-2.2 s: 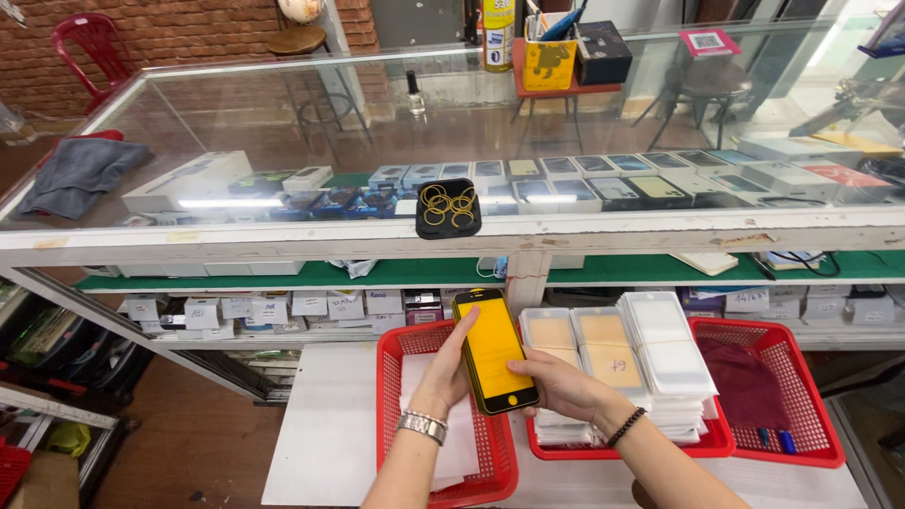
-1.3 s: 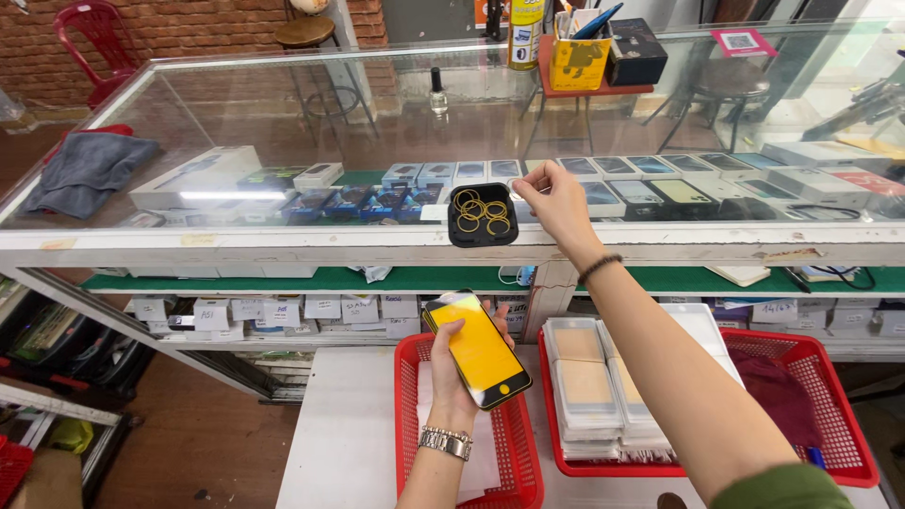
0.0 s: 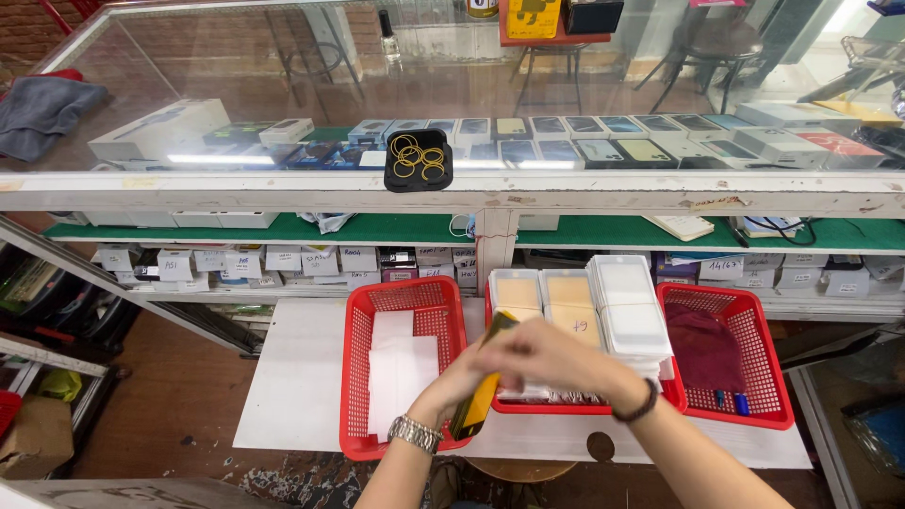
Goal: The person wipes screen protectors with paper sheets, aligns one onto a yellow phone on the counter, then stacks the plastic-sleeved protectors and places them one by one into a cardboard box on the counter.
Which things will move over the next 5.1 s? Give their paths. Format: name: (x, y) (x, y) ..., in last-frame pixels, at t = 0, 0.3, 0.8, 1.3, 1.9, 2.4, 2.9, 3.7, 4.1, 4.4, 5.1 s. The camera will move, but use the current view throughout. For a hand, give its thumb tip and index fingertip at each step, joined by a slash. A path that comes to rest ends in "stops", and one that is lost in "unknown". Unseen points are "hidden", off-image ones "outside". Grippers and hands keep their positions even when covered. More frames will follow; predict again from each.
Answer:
stack of yellow and black screen protectors: (481, 382) (474, 378) (450, 360) (462, 352) (517, 302) (466, 292) (434, 314) stops
yellow rubber band: (495, 353) (482, 360) (470, 347) (458, 335) (519, 291) (464, 285) hidden hidden hidden hidden hidden
stack of empty white sleeves: (400, 373) (400, 373) (400, 373) (400, 373) (400, 373) (431, 366) (397, 350) (425, 335) (412, 341) (420, 348) (430, 385)
red plastic basket: (404, 368) (404, 368) (404, 368) (404, 368) (432, 367) stops
left hand: (509, 362)/(513, 349) (475, 358)/(496, 345) (439, 325)/(460, 328) (421, 307)/(419, 293) (395, 332)/(377, 307) (459, 374)/(408, 347) (429, 368)/(426, 363) (444, 367)/(425, 325) (446, 364)/(428, 328) (431, 337)/(429, 328) (440, 363)/(405, 329)
right hand: (495, 360)/(481, 360) (509, 356)/(514, 376) (466, 375)/(459, 363) (470, 352)/(458, 343) (521, 310)/(522, 284) (472, 299)/(491, 269) (452, 322)/(436, 293) (459, 355)/(476, 306) (422, 366)/(427, 317) (457, 337)/(484, 304) (438, 379)/(465, 354)

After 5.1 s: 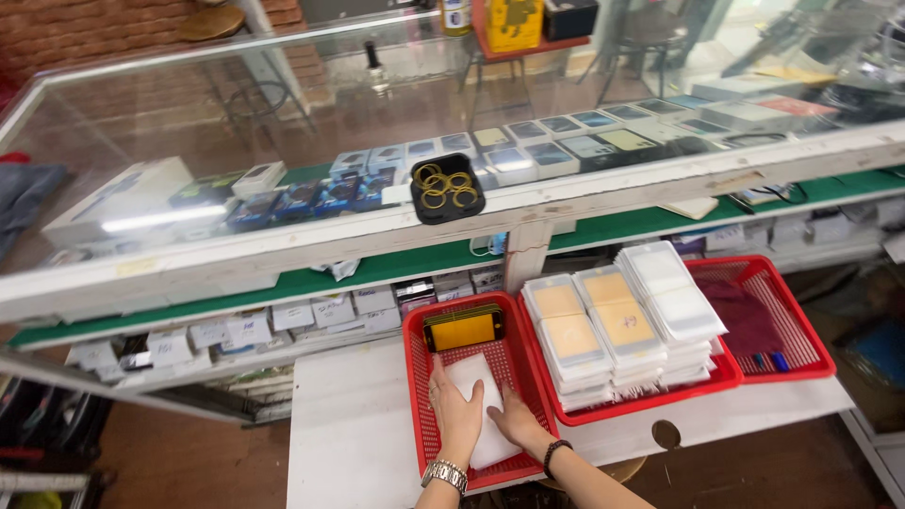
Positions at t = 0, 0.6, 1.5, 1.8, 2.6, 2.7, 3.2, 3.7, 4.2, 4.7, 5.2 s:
open cardboard box: hidden hidden hidden hidden hidden hidden hidden hidden (643, 350) (661, 394) (773, 477)
left hand: (479, 382)/(434, 356) (608, 412)/(605, 403) outside (881, 502)/(876, 492) (661, 346)/(656, 340) (648, 339)/(644, 333) (603, 309)/(592, 307) (603, 324)/(592, 320) (599, 337)/(590, 338) (618, 360)/(607, 358) (722, 451)/(691, 415)
right hand: (480, 399)/(498, 367) (622, 414)/(608, 398) outside (888, 493)/(873, 480) (685, 348)/(682, 339) (675, 342)/(673, 332) (631, 323)/(630, 315) (640, 333)/(638, 329) (657, 361)/(663, 342) (667, 424)/(664, 410) (820, 491)/(835, 485)

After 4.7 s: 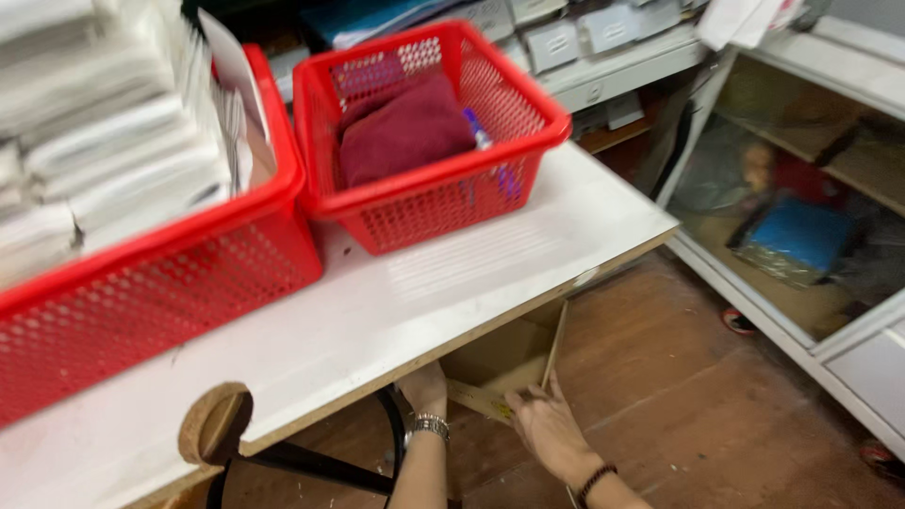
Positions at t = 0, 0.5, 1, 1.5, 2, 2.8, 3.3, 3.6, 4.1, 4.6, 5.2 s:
open cardboard box: (502, 370) (656, 453) (833, 498) outside hidden outside outside stops
left hand: (427, 336)/(418, 339) (570, 432)/(526, 387) (658, 425)/(649, 330) unknown
right hand: (517, 415)/(512, 395) (717, 455)/(745, 436) outside unknown

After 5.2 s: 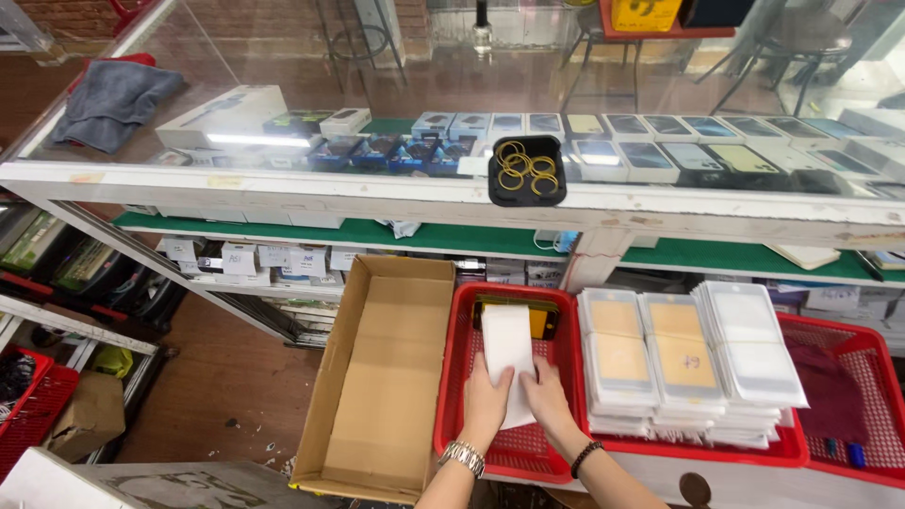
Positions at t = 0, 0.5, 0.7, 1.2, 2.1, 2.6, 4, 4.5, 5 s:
stack of empty white sleeves: (509, 361) (403, 302) (411, 298) stops
bundle of sleeved screen protectors: (617, 346) (617, 346) (617, 346) (617, 346) (621, 337) (591, 358) (513, 364) (499, 331) (501, 353)
yellow rubber band: hidden hidden hidden hidden (604, 333) hidden (522, 374) (570, 367) (532, 142)
left hand: (511, 363)/(490, 350) (405, 297)/(411, 303) (407, 298)/(410, 320) (453, 303)/(416, 294) (611, 340)/(583, 324) (589, 340)/(577, 325) (495, 325)/(516, 329) (473, 299)/(495, 295) (482, 328)/(493, 323)
right hand: (521, 369)/(524, 351) (471, 334)/(473, 314) (490, 349)/(490, 336) (534, 350)/(535, 337) (624, 384)/(630, 350) (615, 361)/(612, 302) (530, 390)/(537, 390) (572, 376)/(577, 378) (543, 161)/(541, 136)

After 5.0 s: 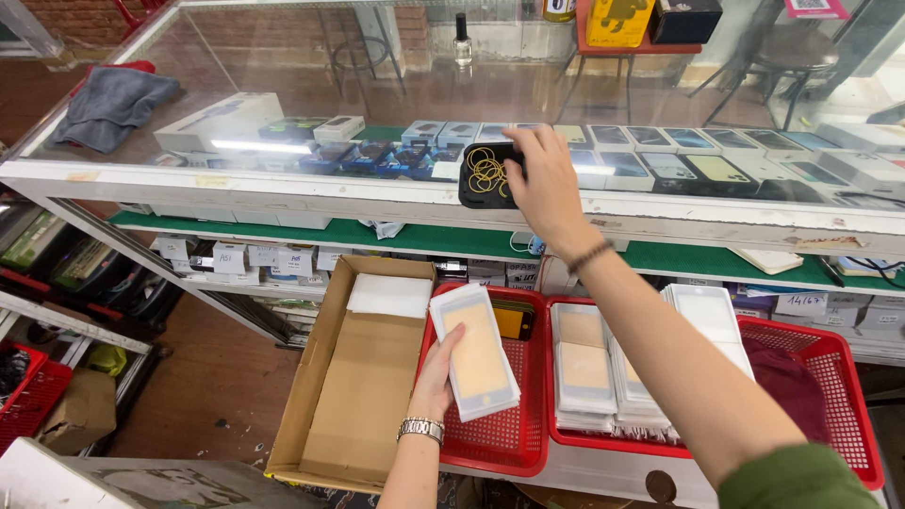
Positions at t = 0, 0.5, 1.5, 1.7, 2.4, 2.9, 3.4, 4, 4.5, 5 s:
bundle of sleeved screen protectors: (475, 351) (496, 368) (502, 422) stops
translucent white sleeve: hidden (557, 350) (553, 387) (542, 400) (484, 396) (377, 350) (373, 361) (356, 364) stops
yellow and black screen protector: hidden (548, 350) (534, 361) (530, 366) (540, 361) (481, 389) (460, 413) stops
translucent white sleeve: hidden hidden hidden hidden hidden hidden hidden (511, 383) (489, 360) (453, 377)
yellow and black screen protector: hidden hidden hidden hidden hidden hidden hidden (513, 386) (492, 365) (464, 356)
left hand: (459, 327)/(472, 324) (486, 339)/(487, 336) (534, 346)/(538, 347) (538, 360)/(540, 362) (478, 349)/(476, 344) (387, 319)/(382, 308) (370, 355)/(348, 373) (467, 351)/(460, 328) (499, 323)/(506, 326) (482, 353)/(484, 354)
right hand: (511, 166)/(509, 143) (548, 348)/(563, 336) (535, 396)/(529, 373) (550, 342)/(547, 336) (542, 329)/(547, 302) (498, 355)/(499, 345) (486, 381)/(498, 352) (521, 381)/(542, 358) (503, 379)/(496, 372) (500, 335)/(497, 330)

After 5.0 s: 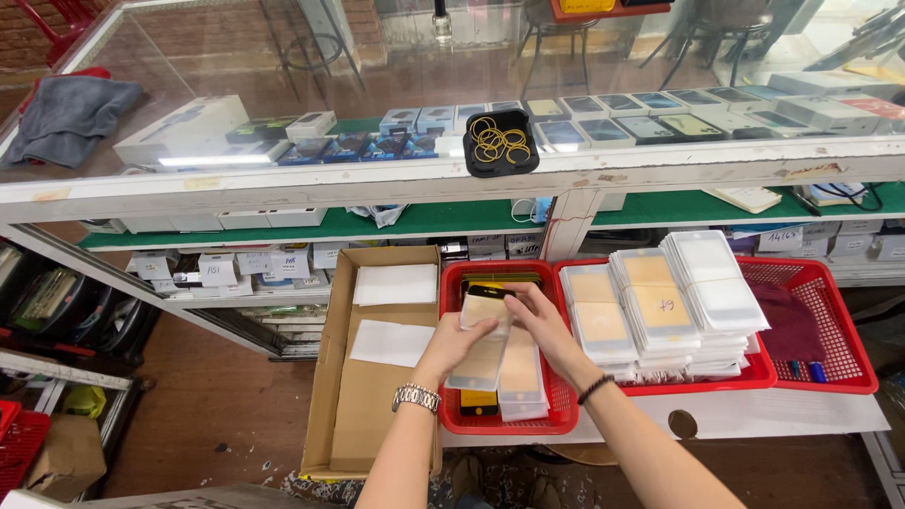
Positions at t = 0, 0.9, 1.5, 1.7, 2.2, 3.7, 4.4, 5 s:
bundle of sleeved screen protectors: (522, 372) (522, 372) (522, 372) (522, 372) (522, 372) (521, 371) (504, 326) (529, 355)
translucent white sleeve: (479, 344) (369, 341) (381, 328) stops
yellow and black screen protector: (482, 325) (474, 373) (480, 379) (480, 379) (480, 379) hidden hidden hidden
translucent white sleeve: hidden hidden (519, 350) (510, 319) (500, 324) (403, 351) stops
yellow and black screen protector: hidden hidden (519, 353) (511, 323) (500, 317) (484, 388) stops
left hand: (494, 323)/(495, 325) (385, 345)/(375, 345) (425, 320)/(373, 309) (472, 304)/(449, 290) (501, 301)/(507, 305) (428, 333)/(378, 317) (497, 291)/(498, 285) (513, 307)/(511, 304)
right hand: (509, 303)/(505, 299) (481, 338)/(488, 313) (524, 351)/(546, 329) (516, 328)/(518, 319) (508, 346)/(500, 334) (508, 379)/(542, 341) (516, 316)/(512, 317) (544, 331)/(542, 330)

